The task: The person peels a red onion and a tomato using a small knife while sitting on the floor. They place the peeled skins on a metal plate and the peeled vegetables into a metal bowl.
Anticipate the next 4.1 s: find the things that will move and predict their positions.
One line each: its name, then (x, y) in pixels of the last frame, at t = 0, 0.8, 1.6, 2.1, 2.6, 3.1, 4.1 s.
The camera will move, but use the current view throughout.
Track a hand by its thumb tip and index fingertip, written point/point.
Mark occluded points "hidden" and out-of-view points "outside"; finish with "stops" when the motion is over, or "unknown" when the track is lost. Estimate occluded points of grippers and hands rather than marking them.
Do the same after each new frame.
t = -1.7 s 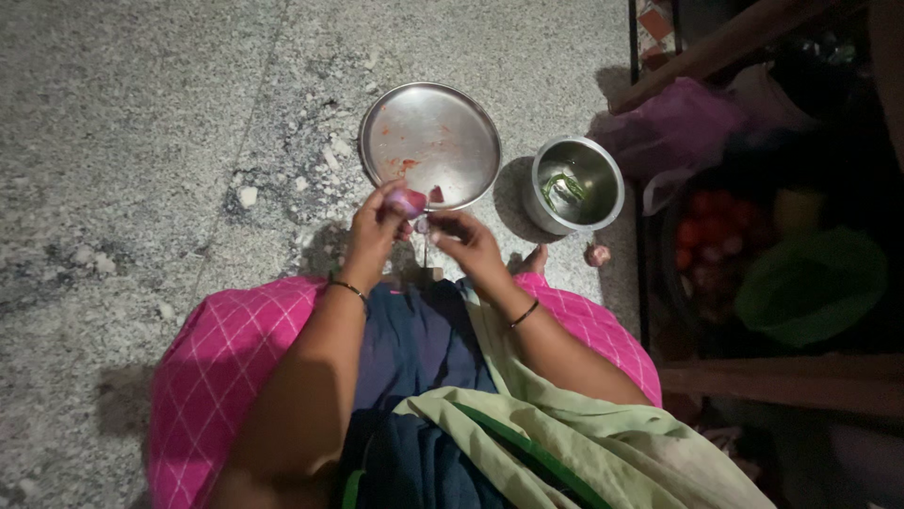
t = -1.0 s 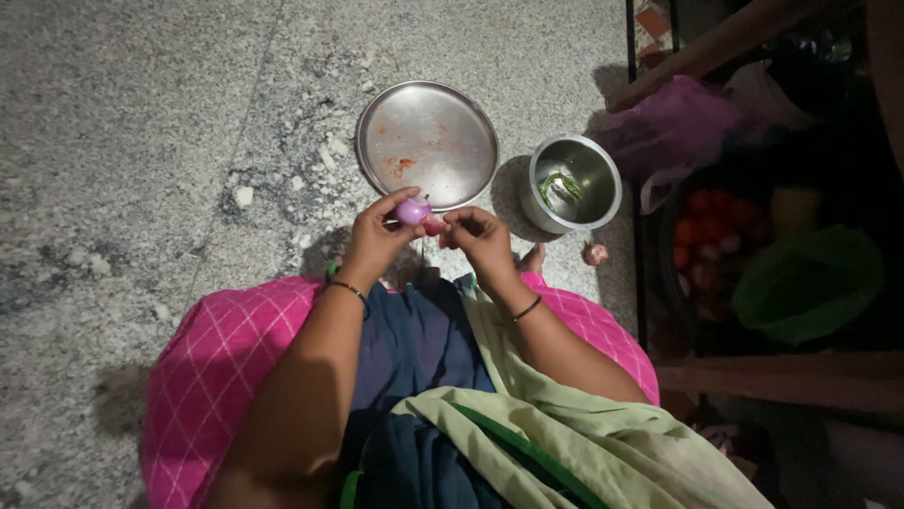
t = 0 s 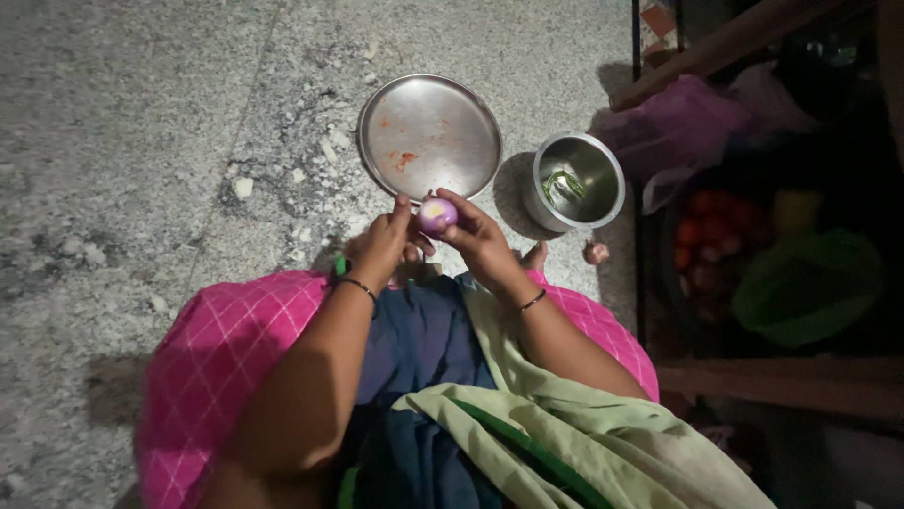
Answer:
left hand: (402, 198)/(424, 230) (431, 227)/(428, 215) (421, 221)/(424, 220) (431, 234)/(422, 230) (438, 239)/(420, 239) (437, 241)/(420, 237) (440, 230)/(429, 205)
right hand: (445, 230)/(438, 193) (437, 228)/(433, 201) (428, 222)/(426, 212) (434, 231)/(425, 212) (436, 234)/(432, 204) (449, 222)/(453, 198) (453, 223)/(450, 199)

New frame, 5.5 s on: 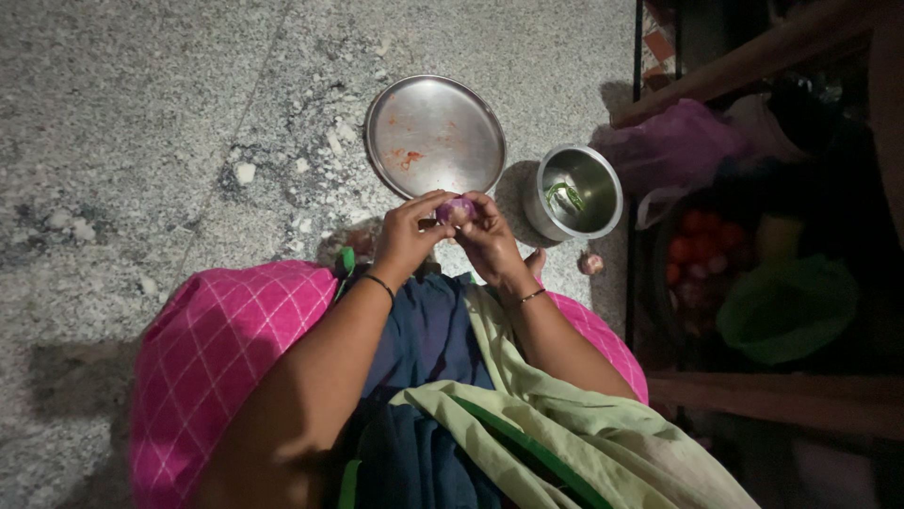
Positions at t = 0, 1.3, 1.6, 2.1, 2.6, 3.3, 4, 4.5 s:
red onion: (456, 212) (451, 226) (444, 215) (447, 216) (444, 216) (445, 217) (436, 201) (449, 210)
left hand: (452, 233)/(451, 197) (444, 240)/(455, 213) (447, 224)/(442, 197) (450, 226)/(446, 202) (449, 228)/(440, 200) (448, 229)/(442, 204) (437, 219)/(427, 188) (451, 231)/(443, 197)
right hand: (464, 225)/(465, 196) (451, 249)/(473, 231) (451, 231)/(475, 227) (451, 239)/(473, 218) (449, 235)/(475, 233) (455, 238)/(475, 233) (453, 238)/(457, 231) (459, 224)/(465, 199)

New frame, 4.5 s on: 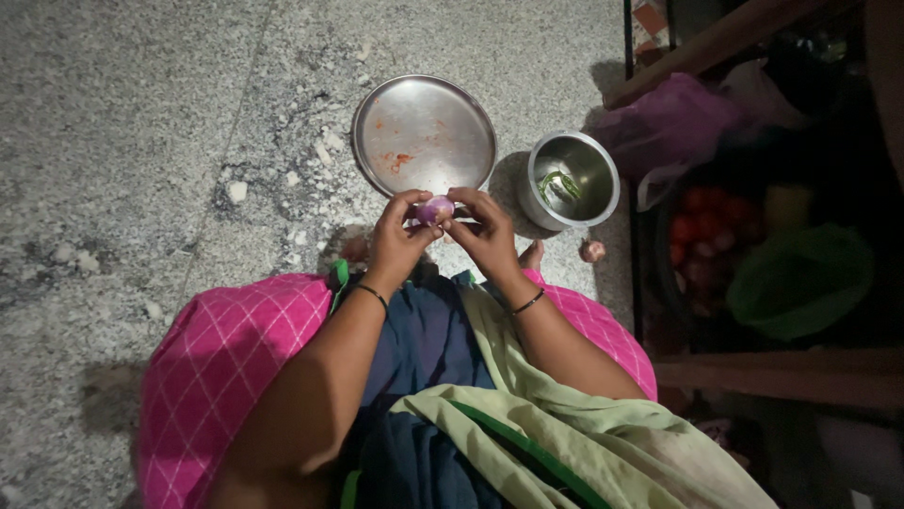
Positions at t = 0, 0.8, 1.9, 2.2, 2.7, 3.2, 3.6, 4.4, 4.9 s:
red onion: (436, 211) (451, 217) (456, 217) (451, 219) (431, 206) (431, 207) (452, 210) (416, 225) (372, 183)
left hand: (441, 231)/(429, 198) (430, 236)/(440, 198) (435, 240)/(440, 207) (435, 238)/(436, 205) (418, 209)/(423, 193) (413, 207)/(421, 199) (413, 207)/(425, 212) (411, 208)/(431, 225) (374, 182)/(377, 178)
right hand: (446, 223)/(450, 198) (442, 236)/(452, 214) (442, 237)/(460, 222) (447, 232)/(451, 209) (454, 231)/(447, 221) (457, 224)/(457, 219) (439, 226)/(440, 214) (452, 224)/(451, 224) (464, 232)/(459, 223)

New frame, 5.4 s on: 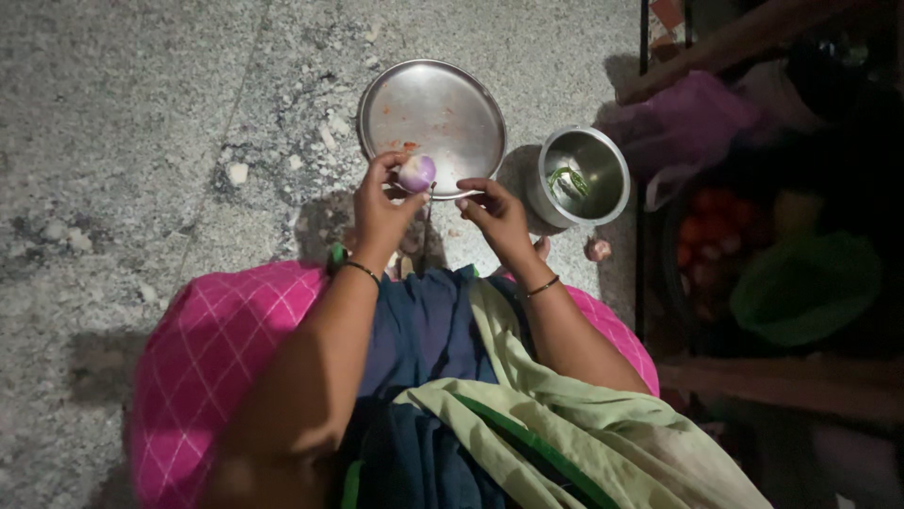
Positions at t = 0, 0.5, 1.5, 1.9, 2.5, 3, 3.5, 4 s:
red onion: (417, 173) (478, 169) (468, 167) (474, 162) (479, 225) stops
round steel plate: (432, 129) (432, 129) (432, 129) (432, 129) (432, 125) (416, 169) (432, 180) (432, 180)
onion peel: (404, 232) (404, 232) (386, 222) hidden hidden hidden hidden hidden
left hand: (427, 194)/(405, 157) (403, 183)/(403, 143) (389, 231)/(399, 225) (359, 248)/(356, 239) (367, 215)/(374, 212) (373, 207)/(378, 198) (385, 208)/(382, 195) (394, 199)/(396, 175)
right hand: (460, 204)/(460, 183) (482, 181)/(486, 154) (463, 181)/(473, 153) (470, 177)/(478, 152) (454, 208)/(444, 199) (438, 247)/(432, 240) (496, 217)/(491, 193) (702, 230)/(713, 221)

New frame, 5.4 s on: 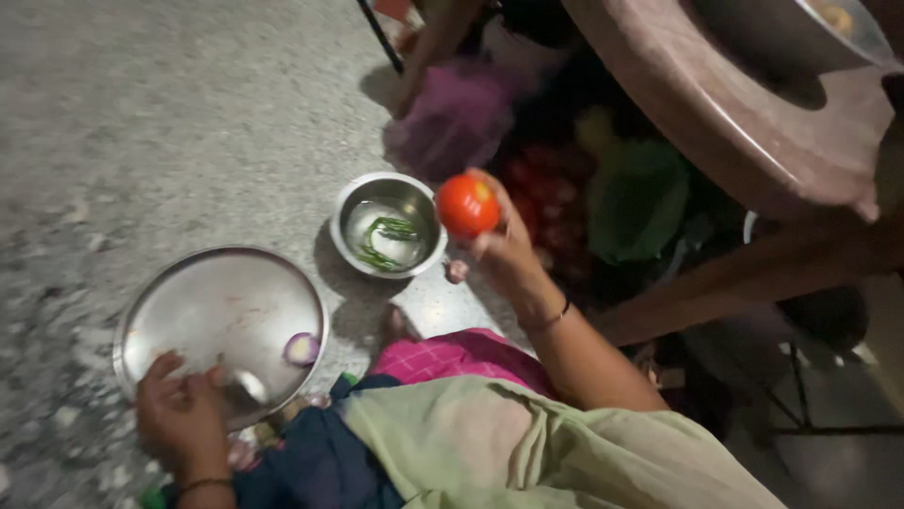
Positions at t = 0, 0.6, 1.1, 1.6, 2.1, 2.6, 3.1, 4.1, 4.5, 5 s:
large red tomato: (468, 205) (356, 292) (314, 335) (318, 349) (321, 343) (317, 340) (323, 341) (339, 336) stops
small red tomato: hidden hidden hidden hidden hidden hidden hidden (539, 132) (537, 137) (520, 144)
left hand: (195, 382)/(176, 366) (165, 363)/(139, 348) (330, 374)/(283, 321) (325, 375)/(305, 333) (329, 368)/(315, 329) (323, 365)/(311, 325) (331, 365)/(313, 330) (346, 360)/(323, 321) stops
right hand: (480, 242)/(468, 181) (400, 290)/(330, 286) (316, 366)/(314, 305) (448, 219)/(458, 188) (515, 175)/(529, 162) (528, 154)/(542, 143) (516, 120)/(532, 114) (503, 149)/(516, 137) (548, 133)/(538, 138) (505, 190)/(515, 174)

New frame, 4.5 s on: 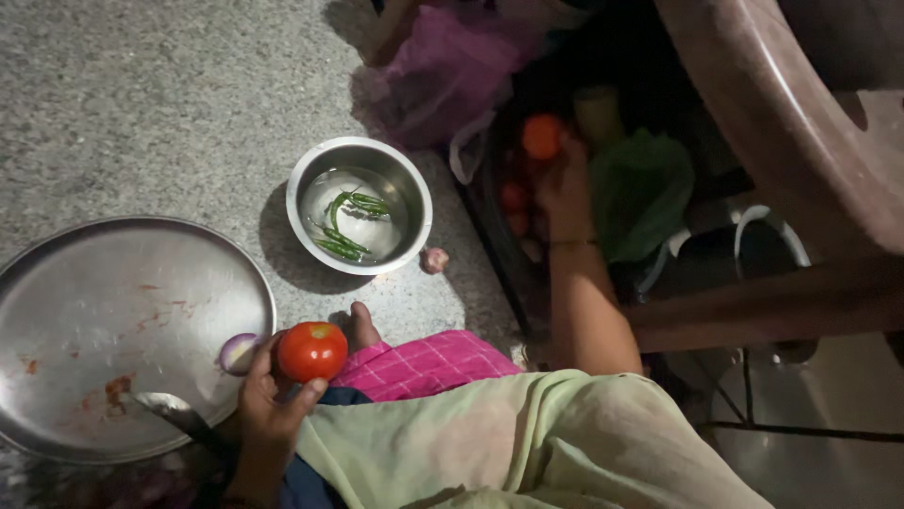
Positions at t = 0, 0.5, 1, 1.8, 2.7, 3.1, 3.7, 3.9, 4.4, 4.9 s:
large red tomato: (312, 352) (308, 351) (308, 353) (307, 351) (313, 347) (305, 348) (289, 347) (278, 351) (481, 189) (536, 185)
red tomato: hidden hidden hidden hidden (470, 217) (381, 203) (369, 236) stops
small red tomato: (542, 136) (524, 140) hidden hidden hidden hidden hidden hidden hidden hidden
small red tomato: hidden (514, 184) (543, 183) hidden hidden hidden hidden hidden hidden hidden
left hand: (319, 383)/(291, 333) (318, 381)/(290, 331) (319, 380)/(292, 332) (316, 379)/(288, 330) (323, 374)/(293, 326) (314, 376)/(286, 329) (315, 374)/(260, 330) (307, 375)/(249, 333) (302, 374)/(261, 327) (293, 365)/(257, 321)
right hand: (556, 133)/(541, 135) (503, 189)/(513, 172) (574, 180)/(537, 173) (528, 169)/(546, 155) (511, 221)/(465, 190) (373, 220)/(373, 180) (297, 316)/(305, 262) (276, 395)/(273, 312) (507, 194)/(487, 188) (546, 194)/(525, 190)

